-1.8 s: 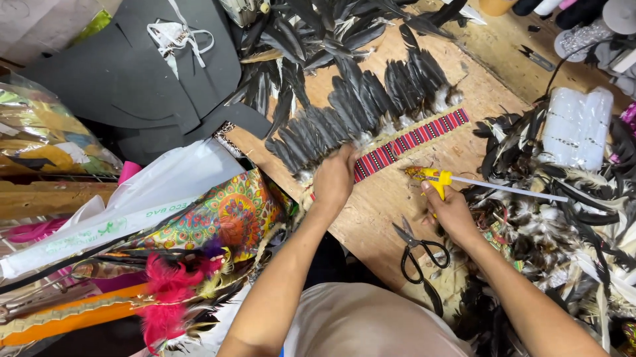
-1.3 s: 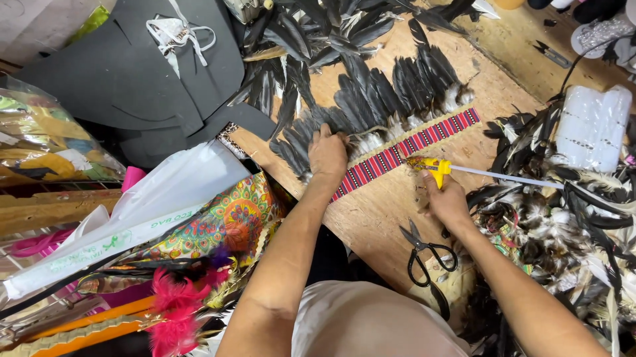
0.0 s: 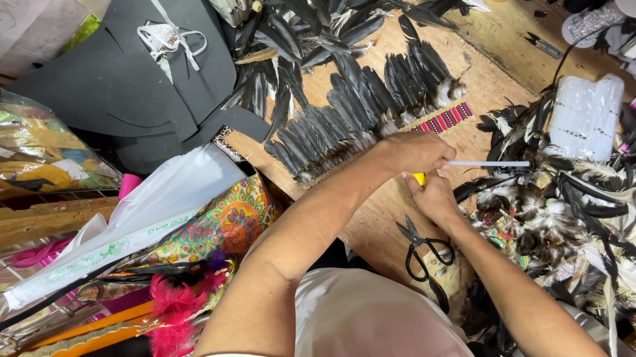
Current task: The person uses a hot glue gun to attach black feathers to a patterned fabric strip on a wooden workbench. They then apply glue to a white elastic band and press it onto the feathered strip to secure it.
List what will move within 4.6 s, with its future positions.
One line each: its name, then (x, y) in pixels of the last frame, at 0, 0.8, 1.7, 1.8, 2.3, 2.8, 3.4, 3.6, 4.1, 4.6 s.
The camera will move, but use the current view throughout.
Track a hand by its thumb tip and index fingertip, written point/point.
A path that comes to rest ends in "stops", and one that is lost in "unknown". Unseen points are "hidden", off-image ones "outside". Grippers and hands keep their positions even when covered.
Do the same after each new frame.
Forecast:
yellow hot glue gun: (418, 177) (410, 179) (386, 188) (387, 190) (387, 191) (380, 192) (365, 199) (360, 200) (350, 205) (348, 208)
left hand: (445, 173)/(439, 172) (431, 169)/(436, 171) (401, 176)/(405, 178) (402, 181)/(410, 179) (412, 178)/(412, 180) (403, 177)/(402, 182) (390, 185)/(388, 186) (385, 186)/(383, 188) (372, 191)/(373, 190) (370, 194)/(371, 191)
right hand: (403, 179)/(418, 181) (396, 186)/(409, 194) (377, 193)/(389, 197) (376, 196)/(389, 196) (378, 195)/(392, 199) (371, 198)/(385, 203) (360, 204)/(373, 208) (355, 205)/(368, 209) (343, 211)/(359, 213) (341, 215)/(356, 218)

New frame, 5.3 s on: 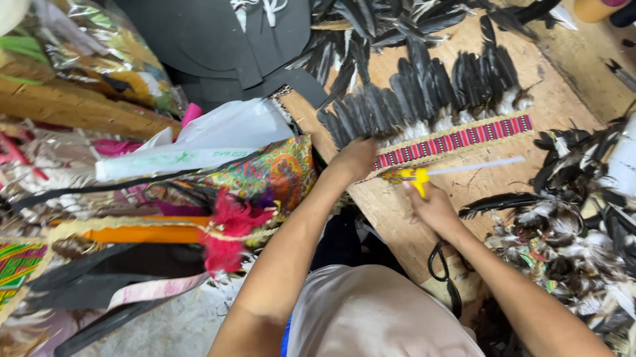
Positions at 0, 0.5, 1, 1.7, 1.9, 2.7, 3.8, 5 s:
yellow hot glue gun: (412, 178) (585, 159) (575, 102) (562, 109) stops
beige braided trim: (238, 238) (282, 224) (275, 229) (275, 221) (274, 224) (274, 222) (280, 211) (308, 221)
left hand: (374, 163)/(375, 152) (341, 185)/(343, 185) (342, 190)/(342, 188) (346, 189)/(342, 185) (345, 188)/(341, 185) (344, 185)/(339, 184) (362, 181)/(337, 172) (352, 176)/(335, 169)
right hand: (404, 184)/(406, 196) (574, 155)/(562, 155) (610, 102)/(616, 109) (426, 188)/(419, 168) (425, 191)/(418, 169) (407, 195)/(395, 175) (419, 191)/(418, 162) (462, 218)/(468, 216)

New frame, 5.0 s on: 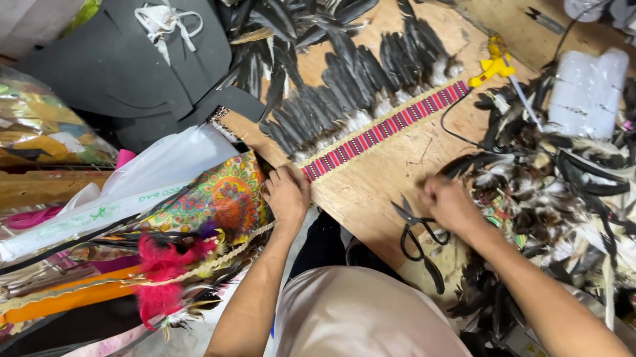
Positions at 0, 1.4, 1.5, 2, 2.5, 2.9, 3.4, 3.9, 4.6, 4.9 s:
black scissors: (416, 225) (369, 224) (343, 223) (326, 212) (327, 210) (329, 221) (434, 227) (445, 227) stops
beige braided trim: (243, 243) (156, 277) (150, 276) (136, 271) (130, 276) (95, 296) (84, 279) stops
left hand: (306, 180)/(289, 176) (310, 200)/(301, 184) (310, 199)/(301, 184) (303, 191)/(300, 187) (306, 191)/(304, 187) (293, 193)/(293, 188) (318, 181)/(311, 173) (323, 180)/(307, 174) (327, 178)/(310, 168) (340, 170)/(335, 165)
right hand: (421, 195)/(427, 192) (358, 230)/(358, 231) (336, 225)/(336, 235) (316, 214)/(318, 218) (315, 212)/(317, 216) (316, 226)/(327, 225) (426, 244)/(452, 230) (349, 184)/(344, 175) (350, 189)/(340, 169) (363, 189)/(352, 164)

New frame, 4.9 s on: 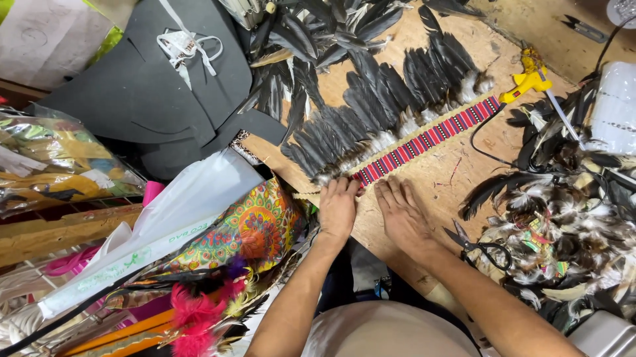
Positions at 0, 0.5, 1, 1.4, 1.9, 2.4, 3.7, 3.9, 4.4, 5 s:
red patterned strip with black feathers: (399, 125) (399, 125) (399, 125) (399, 125) (399, 125) (399, 125) (388, 132) (386, 131) (378, 179) (392, 90)
left hand: (364, 193)/(358, 188) (365, 189)/(356, 183) (370, 191)/(358, 176) (370, 191)/(361, 173) (370, 191)/(387, 181) (377, 241)/(376, 231) (329, 179)/(312, 183) (329, 174)/(310, 167) (343, 246)/(328, 232) (411, 191)/(389, 191)
right hand: (388, 213)/(376, 188) (390, 212)/(379, 187) (406, 198)/(395, 175) (416, 197)/(406, 169) (420, 189)/(415, 163) (434, 178)/(431, 153) (426, 307)/(433, 284) (439, 294)/(447, 303) (433, 202)/(410, 189) (442, 129)/(454, 91)

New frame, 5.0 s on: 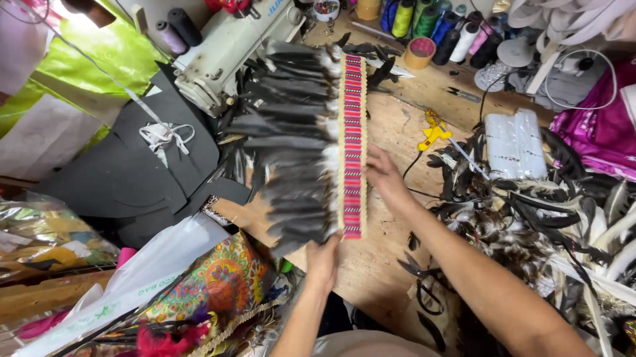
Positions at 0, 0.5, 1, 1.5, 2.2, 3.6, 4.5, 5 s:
white elastic band: (167, 136) (167, 136) (167, 136) (181, 134) (284, 180) (254, 217) (258, 206) (259, 207)
left hand: (351, 222)/(338, 227) (337, 300)/(337, 289) (321, 291)/(324, 280) (149, 73)/(94, 74) (377, 276)/(392, 286) (381, 278)/(376, 260) (349, 202)/(349, 213) (358, 207)/(358, 218)
right hand: (361, 170)/(366, 142) (399, 277)/(399, 276) (387, 288)/(384, 285) (408, 291)/(409, 284) (375, 284)/(359, 260) (386, 266)/(380, 266) (371, 234)/(371, 234) (375, 225)/(377, 227)

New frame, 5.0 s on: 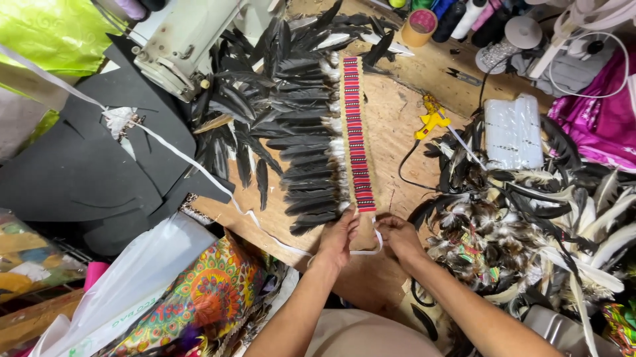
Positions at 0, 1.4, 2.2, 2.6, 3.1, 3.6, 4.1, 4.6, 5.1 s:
yellow hot glue gun: (432, 119) (489, 215) (487, 214) (486, 215) (498, 214) (490, 215) (489, 220) stops
red patterned strip with black feathers: (334, 139) (372, 144) (381, 151) (380, 152) (378, 152) (379, 153) (378, 154) stops
left hand: (356, 205)/(354, 215) (410, 178)/(409, 171) (417, 185)/(417, 182) (416, 184)/(417, 183) (413, 183)/(415, 183) (415, 185)/(417, 185) stops
right hand: (373, 223)/(374, 224) (479, 234)/(475, 225) (480, 233)/(478, 223) (478, 234)/(479, 223) (491, 233)/(489, 231) (482, 235)/(483, 229) (481, 239)/(484, 223) (476, 242)/(479, 246) (483, 246)/(485, 233)

